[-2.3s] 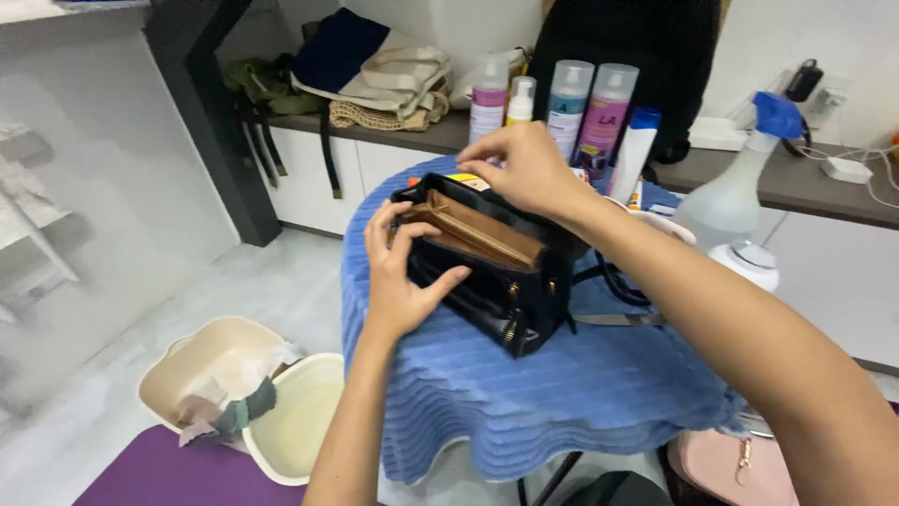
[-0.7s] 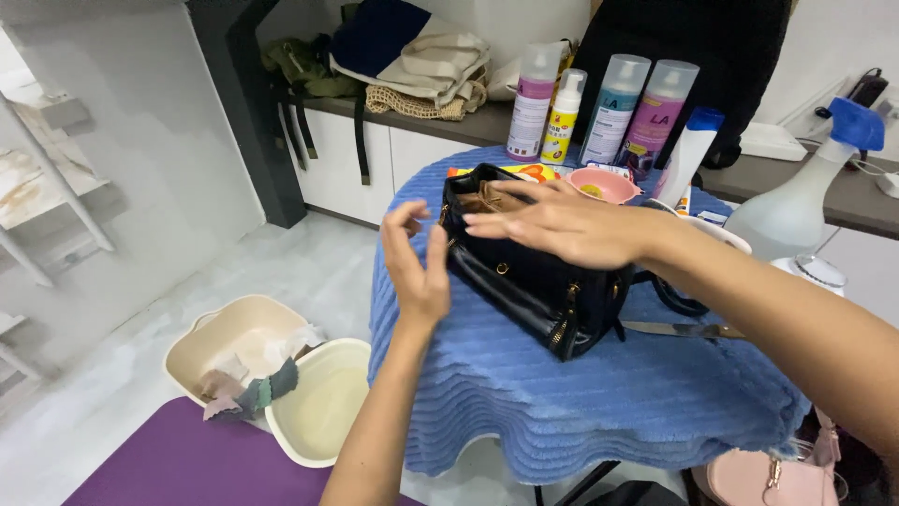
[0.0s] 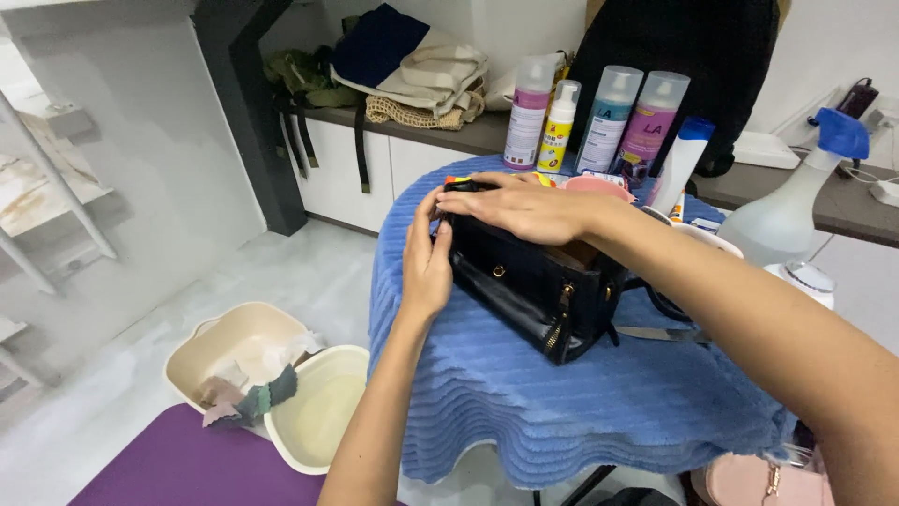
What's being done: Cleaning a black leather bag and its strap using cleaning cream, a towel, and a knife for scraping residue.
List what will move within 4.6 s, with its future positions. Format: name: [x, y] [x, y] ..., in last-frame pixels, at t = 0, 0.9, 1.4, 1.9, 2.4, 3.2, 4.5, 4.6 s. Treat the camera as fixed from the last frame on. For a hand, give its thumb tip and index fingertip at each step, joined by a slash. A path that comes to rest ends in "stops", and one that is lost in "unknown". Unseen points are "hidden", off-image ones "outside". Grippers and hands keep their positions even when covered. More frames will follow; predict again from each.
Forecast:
black leather handbag: [531, 274] [532, 272] [536, 273] [537, 271] [547, 270] [556, 272] [524, 269] [541, 271]
left hand: [443, 223]/[441, 185] [464, 230]/[454, 190] [467, 228]/[454, 184] [466, 230]/[454, 187] [480, 239]/[469, 195] [591, 295]/[579, 212] [513, 256]/[428, 177] [516, 250]/[465, 178]
right hand: [474, 205]/[438, 211] [644, 272]/[585, 278] [581, 264]/[521, 246] [658, 293]/[616, 265] [639, 237]/[625, 227] [597, 305]/[601, 249] [550, 321]/[579, 244] [588, 324]/[597, 256]

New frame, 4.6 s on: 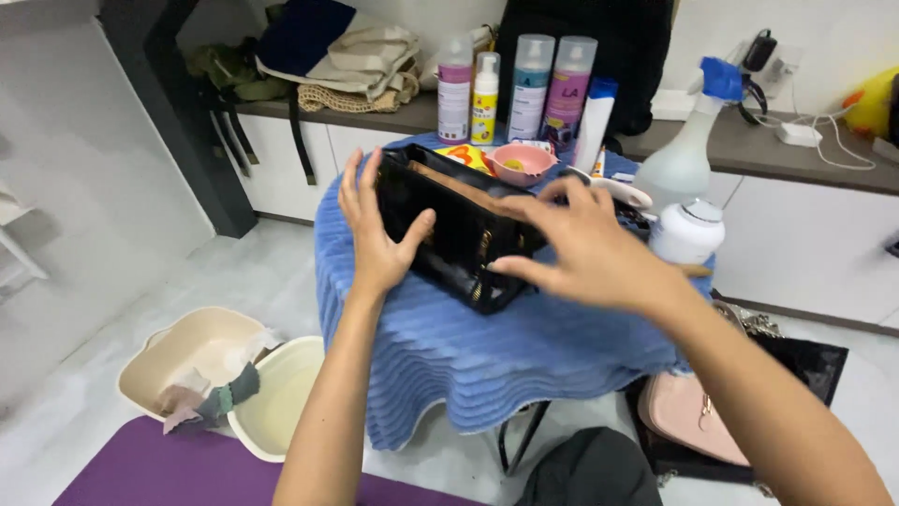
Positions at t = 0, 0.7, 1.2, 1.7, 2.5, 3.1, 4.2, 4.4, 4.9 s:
left hand: [437, 213]/[378, 148] [493, 210]/[475, 210] [490, 212]/[476, 211] [486, 217]/[471, 216] [479, 209]/[466, 214] [472, 209]/[457, 218] [467, 213]/[458, 224] stops
right hand: [500, 269]/[506, 209] [501, 246]/[498, 214] [510, 238]/[503, 207] [507, 224]/[505, 228] [461, 254]/[505, 194] [450, 309]/[496, 234] [500, 246]/[522, 260] [500, 233]/[511, 248] [515, 205]/[518, 243]

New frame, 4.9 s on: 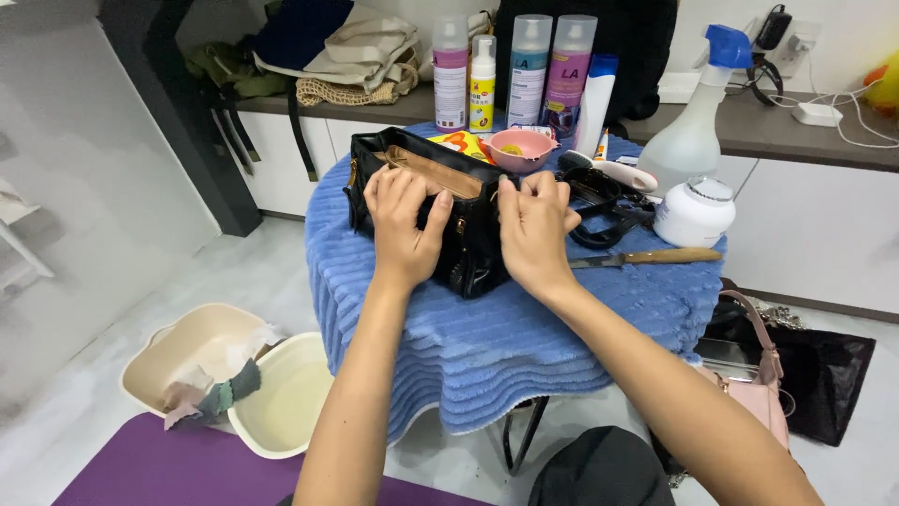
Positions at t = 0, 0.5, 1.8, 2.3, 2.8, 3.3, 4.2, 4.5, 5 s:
black leather handbag: [434, 211] [436, 213] [438, 214] [442, 216] [461, 218] [462, 214] [444, 231] stops
left hand: [447, 190]/[441, 205] [446, 192]/[440, 210] [481, 209]/[430, 213] [479, 207]/[433, 212] [521, 196]/[472, 200] [499, 171]/[464, 188] [454, 293]/[408, 254] [441, 277]/[397, 255] [436, 279]/[425, 268]
right hand: [503, 186]/[509, 227] [505, 202]/[512, 239] [501, 214]/[484, 193] [501, 210]/[495, 185] [687, 182]/[699, 161] [704, 214]/[727, 202] [672, 212]/[752, 213] [673, 204]/[704, 194] [489, 265]/[486, 264]

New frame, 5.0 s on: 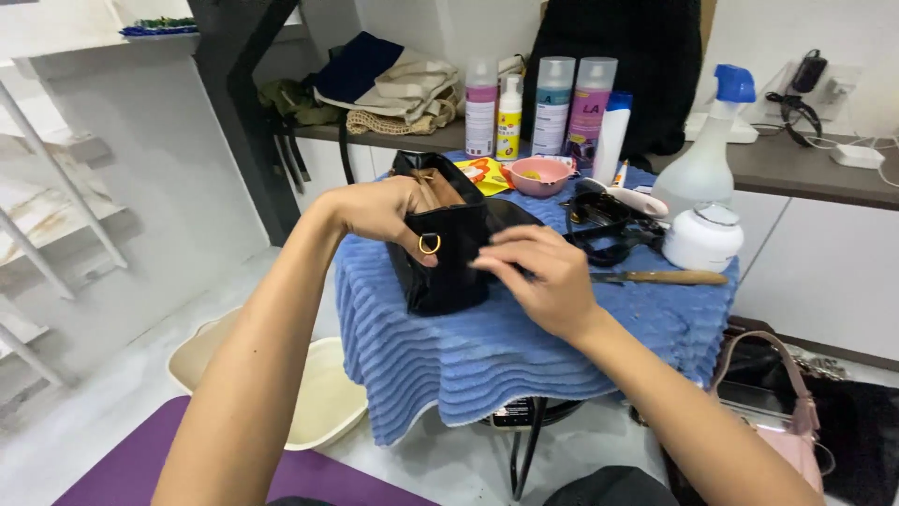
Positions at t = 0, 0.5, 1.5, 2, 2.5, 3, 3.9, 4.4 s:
black leather handbag: [447, 235] [434, 238] [435, 238] [434, 238] [435, 241] [426, 234] stops
left hand: [437, 272]/[428, 262] [429, 262]/[423, 256] [440, 219]/[430, 238] [454, 179]/[434, 230] [456, 187]/[436, 235] [383, 168]/[393, 218] [351, 182]/[369, 230] [352, 181]/[372, 232]
right hand: [481, 259]/[478, 258] [437, 304]/[430, 231] [429, 362]/[429, 264] [455, 251]/[485, 178] [437, 288]/[494, 181] [474, 237]/[499, 180] [674, 265]/[724, 257] [685, 263]/[698, 251]

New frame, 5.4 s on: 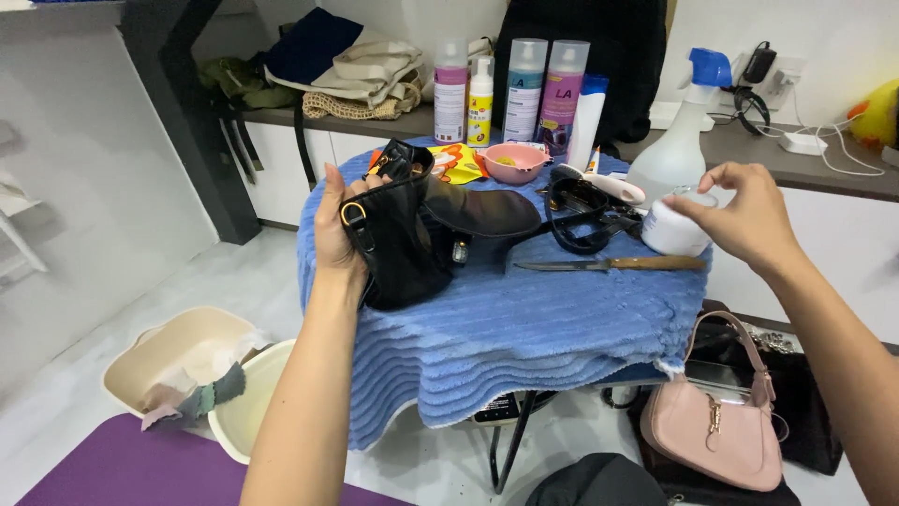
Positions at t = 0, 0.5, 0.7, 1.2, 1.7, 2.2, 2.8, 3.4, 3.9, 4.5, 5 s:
right hand: [665, 200]/[702, 200] [510, 267]/[522, 255] [469, 279]/[472, 278] [443, 272]/[446, 276] [444, 278]/[444, 266] [444, 288]/[465, 261] [449, 219]/[480, 252] [447, 228]/[434, 229] [399, 303]/[402, 179] [362, 228]/[359, 150] [444, 349]/[414, 288]

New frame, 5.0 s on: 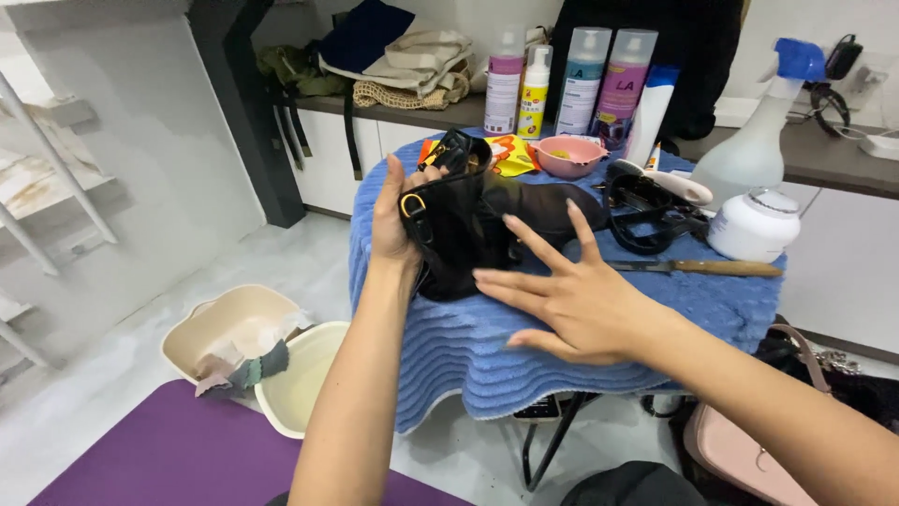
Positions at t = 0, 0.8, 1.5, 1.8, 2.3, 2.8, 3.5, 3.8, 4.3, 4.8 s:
black leather handbag: [464, 218] [460, 216] [461, 219] [456, 215] [456, 220] [494, 198] [497, 193] [479, 202] [478, 213] [489, 202]
left hand: [390, 156]/[411, 206] [379, 158]/[401, 214] [373, 160]/[397, 219] [372, 161]/[392, 220] [375, 158]/[394, 216] [425, 108]/[453, 169] [550, 86]/[542, 172] [515, 108]/[518, 178] [450, 106]/[474, 183] [456, 87]/[505, 157]
right hand: [507, 346]/[477, 282] [534, 326]/[520, 264] [480, 357]/[488, 271] [405, 303]/[454, 213] [481, 288]/[484, 257] [519, 242]/[554, 229] [534, 228]/[574, 235] [545, 205]/[568, 221] [504, 282]/[513, 194] [599, 233]/[591, 200]

